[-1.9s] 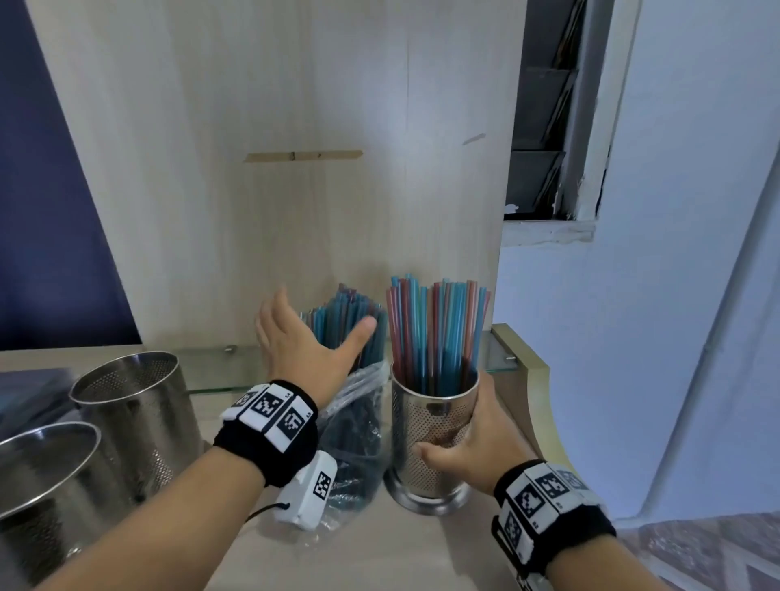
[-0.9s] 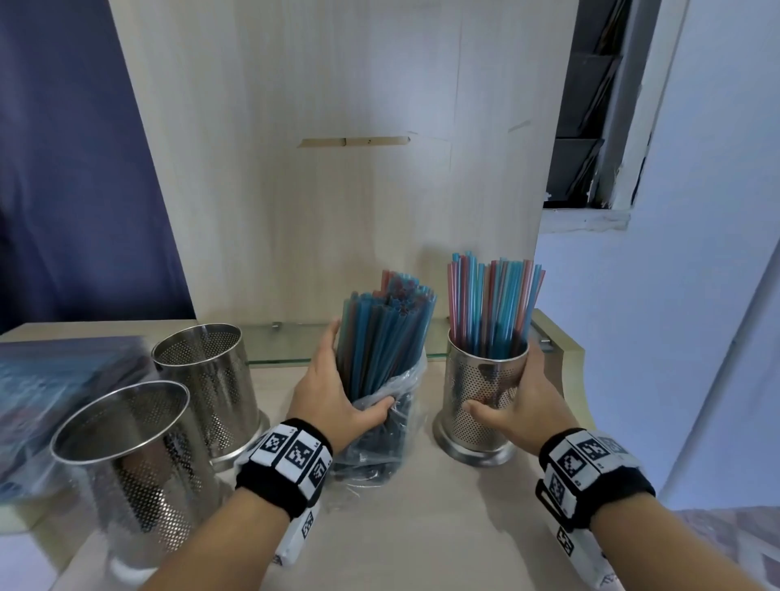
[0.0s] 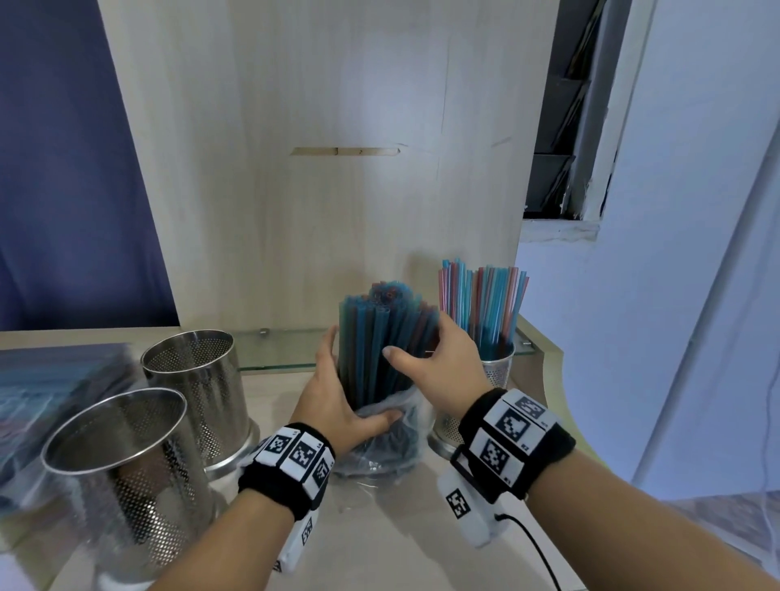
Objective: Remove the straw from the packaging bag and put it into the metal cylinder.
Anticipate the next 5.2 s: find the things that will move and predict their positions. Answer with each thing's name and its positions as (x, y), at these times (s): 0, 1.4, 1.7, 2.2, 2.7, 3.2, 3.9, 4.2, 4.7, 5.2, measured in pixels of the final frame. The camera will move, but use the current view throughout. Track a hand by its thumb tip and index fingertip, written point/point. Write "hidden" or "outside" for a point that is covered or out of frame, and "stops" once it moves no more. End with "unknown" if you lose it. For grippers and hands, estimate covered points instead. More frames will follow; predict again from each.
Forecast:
bunch of blue and red straws: (420, 347) (424, 314) (435, 295) (499, 230) (519, 253) (483, 321) hidden hidden hidden hidden
left hand: (399, 411)/(334, 323) (393, 400)/(327, 321) (390, 395)/(328, 319) (381, 378)/(332, 320) stops
right hand: (386, 346)/(404, 319) (424, 263)/(423, 259) (445, 228)/(450, 221) (513, 165)/(528, 155) (515, 190)/(519, 180) (464, 280)/(464, 278) (464, 312)/(521, 271) (453, 296)/(491, 274) (475, 318)/(490, 301) (449, 386)/(486, 331)

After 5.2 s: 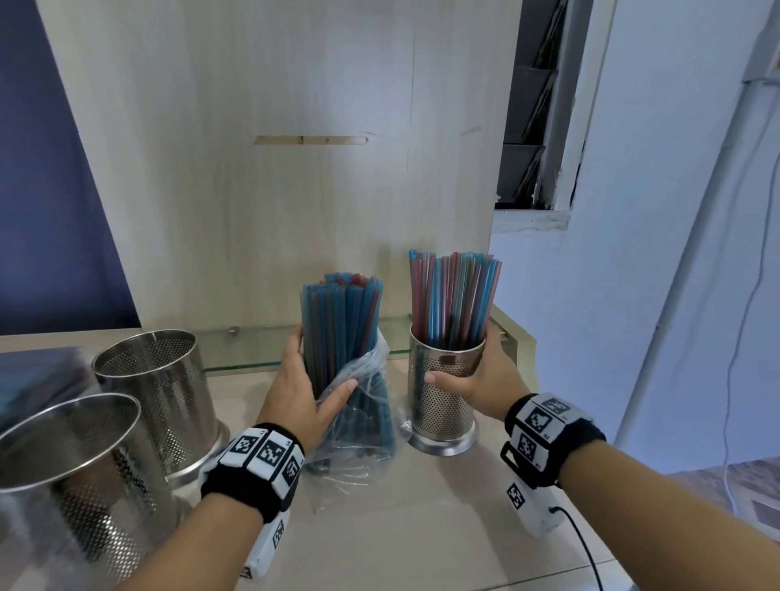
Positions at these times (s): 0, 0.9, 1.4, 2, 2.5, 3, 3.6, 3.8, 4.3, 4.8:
clear plastic bag of straws: (349, 379) (338, 377) (334, 364) (344, 374) (308, 342) stops
bunch of blue and red straws: hidden hidden hidden hidden (299, 338) (293, 321) (267, 240) (233, 159) (359, 388) (365, 370)
left hand: (352, 379)/(302, 321) (342, 365)/(293, 324) (333, 350)/(283, 304) (350, 310)/(306, 318) (315, 299)/(299, 311) (299, 270)/(290, 284) (268, 164)/(279, 187) (234, 70)/(237, 82) (378, 336)/(375, 334) (380, 316)/(382, 325)

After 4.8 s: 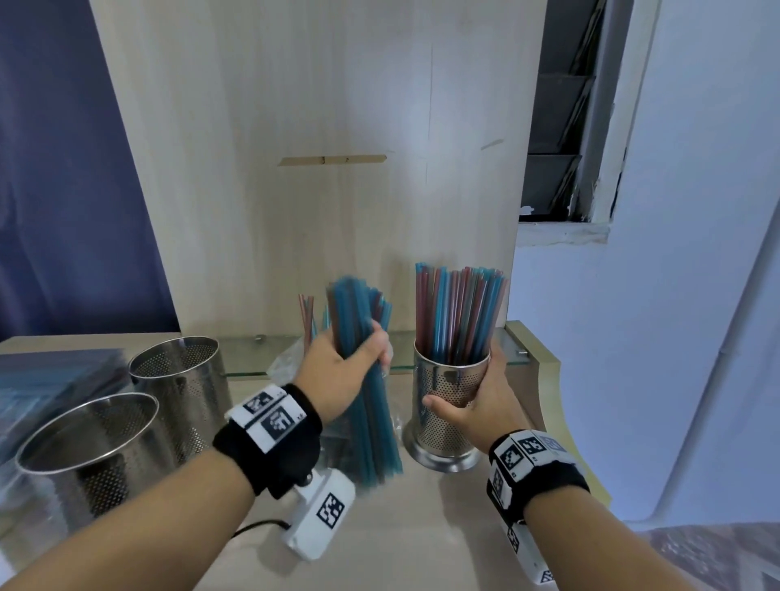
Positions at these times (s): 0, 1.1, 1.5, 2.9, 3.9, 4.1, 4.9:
clear plastic bag of straws: (307, 347) (307, 347) (307, 347) (307, 347) (346, 405) (344, 407) (354, 401)
bunch of blue and red straws: (364, 384) (447, 318) (445, 323) hidden hidden hidden hidden
left hand: (383, 331)/(383, 341) (482, 296)/(413, 256) (461, 265)/(419, 256) (482, 317)/(408, 252) (361, 416)/(321, 324) (360, 417)/(325, 337) (369, 430)/(335, 343)
right hand: (423, 401)/(470, 336) (424, 399)/(473, 332) (421, 399)/(472, 334) (425, 401)/(480, 331) (430, 401)/(479, 335) (424, 400)/(475, 332) (367, 418)/(414, 326)

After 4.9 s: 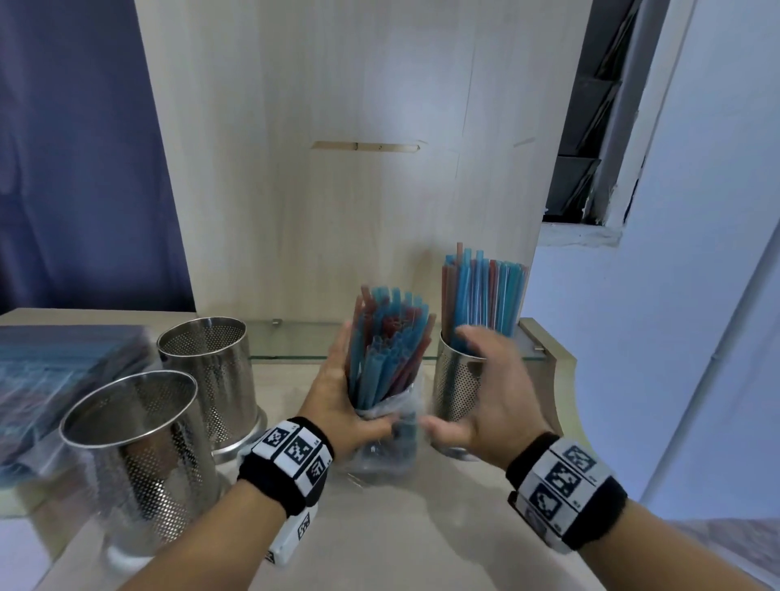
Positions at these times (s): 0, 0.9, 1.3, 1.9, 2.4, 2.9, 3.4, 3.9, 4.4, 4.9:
bunch of blue and red straws: hidden (408, 348) (409, 345) (420, 325) (484, 257) (479, 381) (457, 411) (549, 212) (493, 313) (497, 326)
left hand: (398, 419)/(364, 333) (404, 422)/(340, 319) (404, 418)/(344, 327) (405, 417)/(346, 323) (396, 405)/(348, 327) (392, 395)/(354, 329) stops
right hand: (415, 407)/(456, 320) (386, 331)/(396, 319) (400, 313)/(408, 314) (417, 284)/(411, 291) (494, 186)/(502, 185) (456, 318)/(457, 315) (436, 361)/(437, 359) (530, 161)/(535, 161) (474, 270)/(476, 281) (477, 259)/(526, 214)

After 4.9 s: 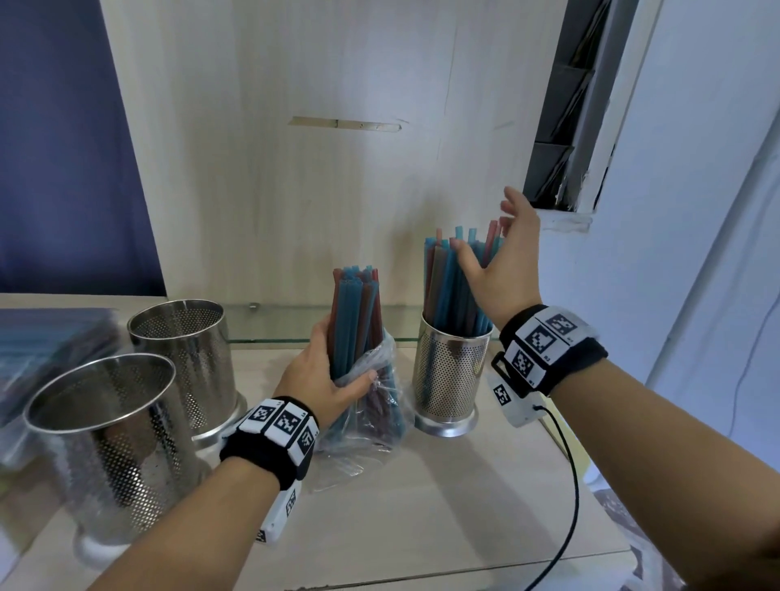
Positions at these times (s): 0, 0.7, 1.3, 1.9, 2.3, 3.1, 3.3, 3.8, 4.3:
clear plastic bag of straws: (362, 368) (361, 366) (355, 365) (351, 369) (358, 365) (378, 338) (377, 340) (386, 343) (410, 355)
left hand: (373, 369)/(334, 312) (372, 369)/(333, 312) (373, 369)/(334, 311) (371, 368)/(331, 312) (365, 361)/(328, 313) (378, 351)/(345, 306) (374, 338)/(339, 302) (360, 290)/(340, 291) (362, 276)/(343, 277)
right hand: (459, 238)/(506, 195) (450, 268)/(502, 239) (449, 272)/(517, 248) (446, 294)/(491, 277) (424, 367)/(473, 312) (420, 371)/(472, 313) (420, 370)/(472, 311) stops

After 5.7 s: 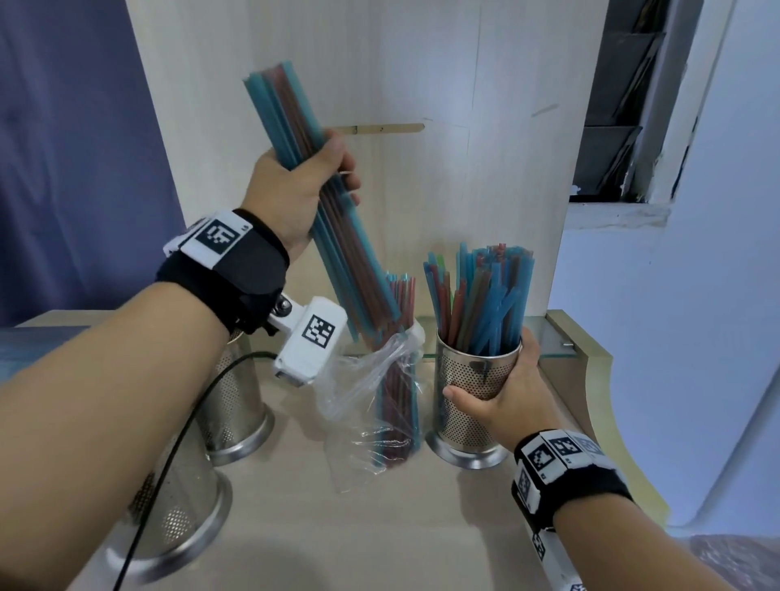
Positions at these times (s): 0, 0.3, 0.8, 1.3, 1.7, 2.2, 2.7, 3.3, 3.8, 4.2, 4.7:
bunch of blue and red straws: (327, 205) (358, 292) (311, 171) (373, 406) (373, 397) (360, 332) (437, 231) (421, 203) (445, 250) (458, 271) (480, 285)
left hand: (342, 144)/(344, 156) (384, 235)/(381, 260) (329, 99)/(334, 135) (418, 357)/(404, 372) (410, 362)/(402, 377) (385, 272)/(372, 288) (459, 158)/(455, 195) (451, 149)/(445, 178) (475, 207)/(457, 229) (502, 234)/(461, 230) (539, 293)/(492, 173)

